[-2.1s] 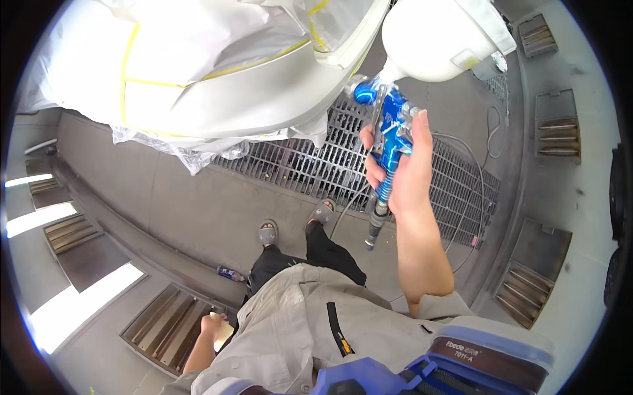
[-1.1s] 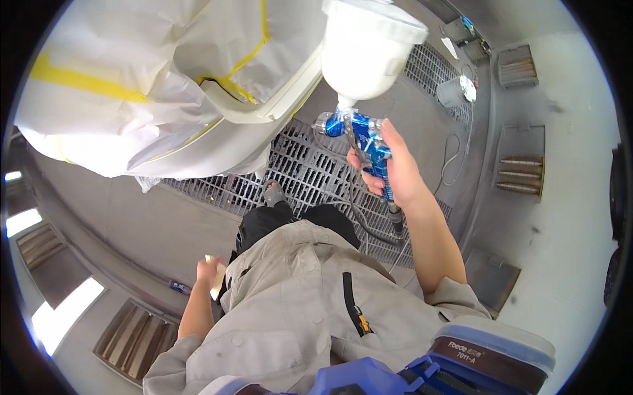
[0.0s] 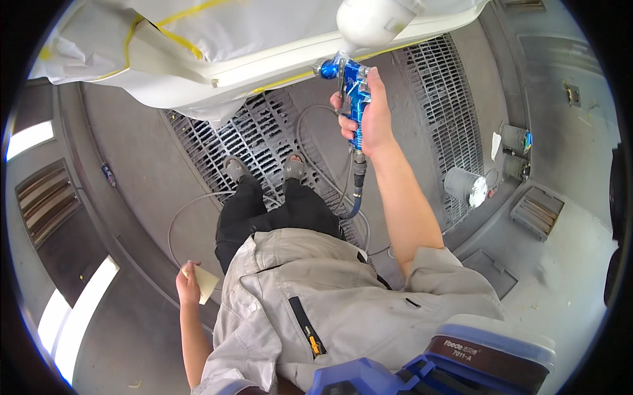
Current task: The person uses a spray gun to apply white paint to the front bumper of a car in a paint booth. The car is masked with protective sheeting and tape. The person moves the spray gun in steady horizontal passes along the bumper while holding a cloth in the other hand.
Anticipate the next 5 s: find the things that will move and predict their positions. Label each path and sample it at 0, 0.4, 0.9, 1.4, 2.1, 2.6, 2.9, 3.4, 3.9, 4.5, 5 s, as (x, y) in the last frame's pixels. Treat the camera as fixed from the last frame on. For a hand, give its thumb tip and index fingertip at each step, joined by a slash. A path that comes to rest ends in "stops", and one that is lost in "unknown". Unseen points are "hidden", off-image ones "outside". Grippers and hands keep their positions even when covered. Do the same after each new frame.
blue spray gun with white cup: (353, 77) (349, 90) (332, 103) (282, 87) (263, 138) (253, 142) (233, 155) (245, 166) (268, 163) (276, 132) (281, 109)
pale yellow cloth: (205, 282) (221, 301) (236, 315) (243, 316) (250, 316) (234, 324) (207, 306) (173, 278) (256, 253) (287, 229) (222, 221)
left hand: (189, 263)/(199, 267) (210, 276)/(219, 285) (224, 294)/(233, 301) (227, 296)/(237, 302) (234, 297)/(243, 303) (218, 306)/(226, 312) (194, 288)/(201, 294) (163, 256)/(170, 260) (271, 236)/(272, 228) (289, 200)/(297, 200) (200, 207)/(212, 202)
right hand: (376, 69)/(341, 84) (379, 79)/(341, 109) (358, 96)/(321, 121) (302, 80)/(276, 112) (274, 143)/(260, 127) (270, 149)/(248, 160) (248, 162)/(228, 176) (262, 173)/(238, 173) (298, 170)/(257, 170) (295, 127)/(262, 151) (271, 130)/(271, 134)

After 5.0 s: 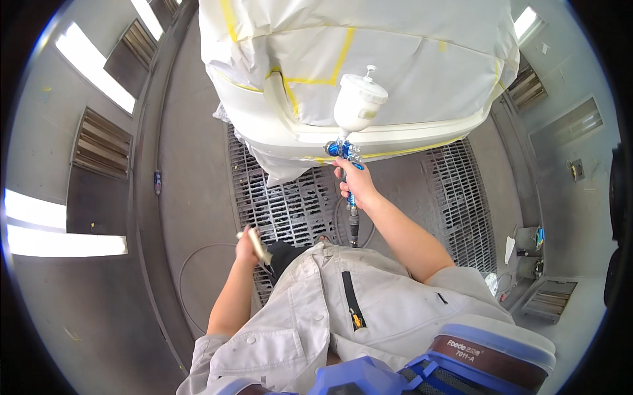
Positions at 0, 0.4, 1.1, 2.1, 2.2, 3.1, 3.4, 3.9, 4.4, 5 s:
blue spray gun with white cup: (346, 151) (355, 150) (352, 149) (346, 152) (345, 152) (331, 149) (324, 145) (321, 159) (326, 169) (327, 169)
pale yellow cloth: (259, 247) (246, 304) (253, 298) (245, 306) (244, 307) (221, 280) (218, 280) (236, 227) (289, 239) (294, 239)
left hand: (247, 226)/(257, 228) (235, 291)/(236, 297) (251, 282)/(250, 287) (242, 290)/(242, 295) (240, 291)/(238, 297) (220, 261)/(220, 267) (216, 262)/(217, 266) (246, 209)/(249, 212) (310, 227)/(316, 229) (316, 229)/(316, 230)
right hand: (338, 160)/(335, 167) (348, 161)/(344, 166) (345, 161)/(346, 167) (337, 163)/(339, 172) (336, 163)/(338, 171) (321, 159)/(318, 161) (316, 158)/(312, 159) (330, 163)/(310, 178) (347, 175)/(315, 183) (344, 172)/(319, 177)

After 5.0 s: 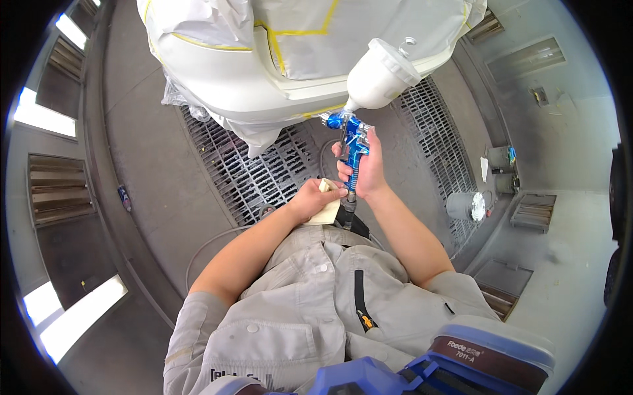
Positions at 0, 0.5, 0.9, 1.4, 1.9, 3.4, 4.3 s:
blue spray gun with white cup: (352, 127) (349, 113) (340, 109) (345, 88) (341, 92) (358, 109) (349, 109)
pale yellow cloth: (325, 208) (334, 198) (262, 280) (296, 330) (295, 305) (362, 197) (364, 194)
left hand: (347, 192)/(345, 192) (346, 175)/(346, 176) (251, 262)/(254, 269) (287, 313)/(286, 319) (283, 284)/(282, 289) (365, 170)/(370, 172) (366, 167)/(370, 167)
right hand: (374, 128)/(343, 137) (367, 109)/(342, 133) (355, 99)/(335, 117) (356, 78)/(338, 97) (352, 83)/(336, 100) (378, 101)/(354, 126) (368, 99)/(348, 129)

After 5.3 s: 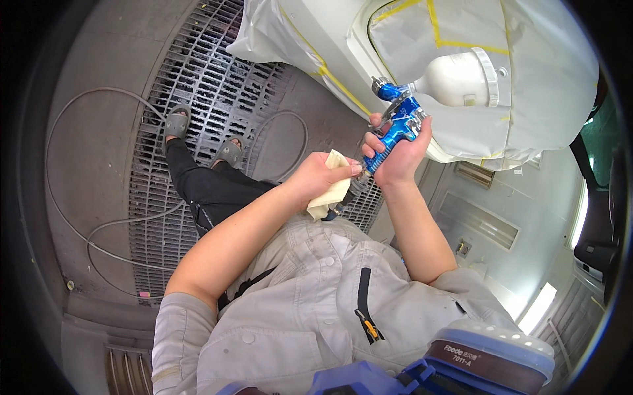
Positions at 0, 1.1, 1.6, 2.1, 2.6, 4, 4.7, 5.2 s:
blue spray gun with white cup: (405, 105) (386, 100) (368, 99) (366, 107) (411, 89) (408, 135) (374, 146) (353, 139)
pale yellow cloth: (330, 190) (117, 286) (116, 286) (119, 292) (115, 279) (115, 257) (114, 271) (122, 291)
left hand: (358, 167)/(358, 172) (111, 257)/(110, 265) (112, 253)/(112, 261) (117, 263)/(117, 269) (115, 253)/(114, 259) (125, 224)/(119, 230) (121, 238)/(116, 245) (126, 267)/(123, 274)
right hand: (429, 116)/(389, 117) (401, 112)/(369, 102) (380, 111)/(347, 103) (376, 118)/(348, 108) (427, 91)/(401, 82) (420, 143)/(398, 136) (380, 159)/(356, 147) (361, 149)/(335, 141)

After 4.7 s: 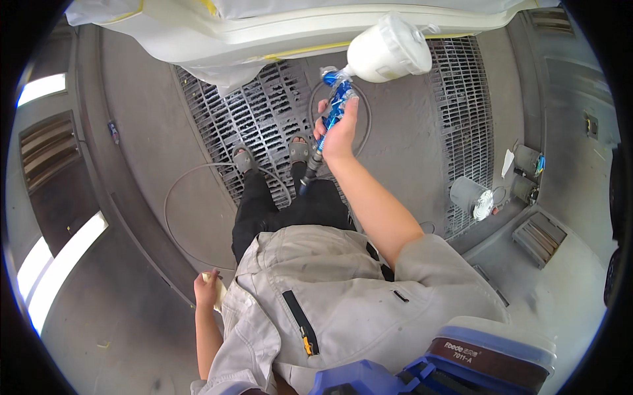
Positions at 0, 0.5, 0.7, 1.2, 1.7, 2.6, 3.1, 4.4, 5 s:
blue spray gun with white cup: (341, 88) (331, 92) (345, 89) (387, 72) (398, 48) (275, 70) (276, 36) (215, 74) (217, 68)
pale yellow cloth: (219, 291) (225, 302) (222, 297) (212, 268) (212, 276) (211, 258) (264, 179) (147, 269) (158, 260)
left hand: (216, 270)/(216, 275) (224, 286)/(225, 291) (223, 285)/(223, 290) (211, 245)/(211, 250) (212, 258)/(211, 262) (207, 230)/(210, 234) (274, 144)/(274, 137) (153, 266)/(155, 254) (170, 271)/(171, 259)
right hand: (357, 97)/(326, 104) (349, 94)/(317, 109) (362, 95)/(329, 104) (406, 77)/(372, 86) (415, 50)/(386, 46) (292, 60)/(273, 83) (319, 33)/(261, 64) (236, 61)/(211, 78) (233, 56)/(215, 74)

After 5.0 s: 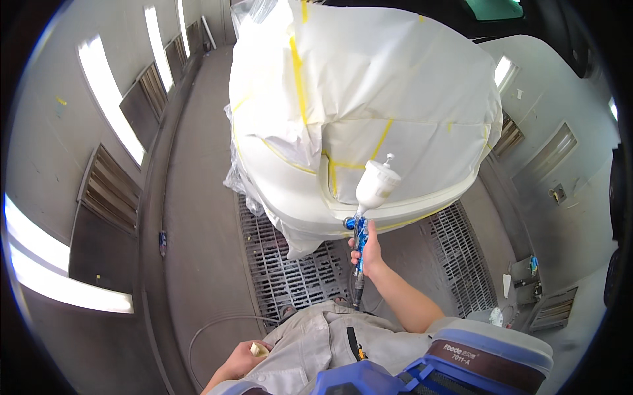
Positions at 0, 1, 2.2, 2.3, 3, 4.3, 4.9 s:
blue spray gun with white cup: (359, 226) (391, 224) stops
pale yellow cloth: (257, 350) hidden (277, 347) (278, 340) hidden (287, 358) (292, 366)
left hand: (272, 359)/(271, 352) (250, 329)/(253, 332) (287, 333)/(282, 337) (289, 332)/(284, 336) (297, 330)/(290, 335) (290, 349)/(289, 352) (297, 359)/(294, 364)
right hand: (373, 221)/(354, 230) (402, 222)/(386, 231) stops

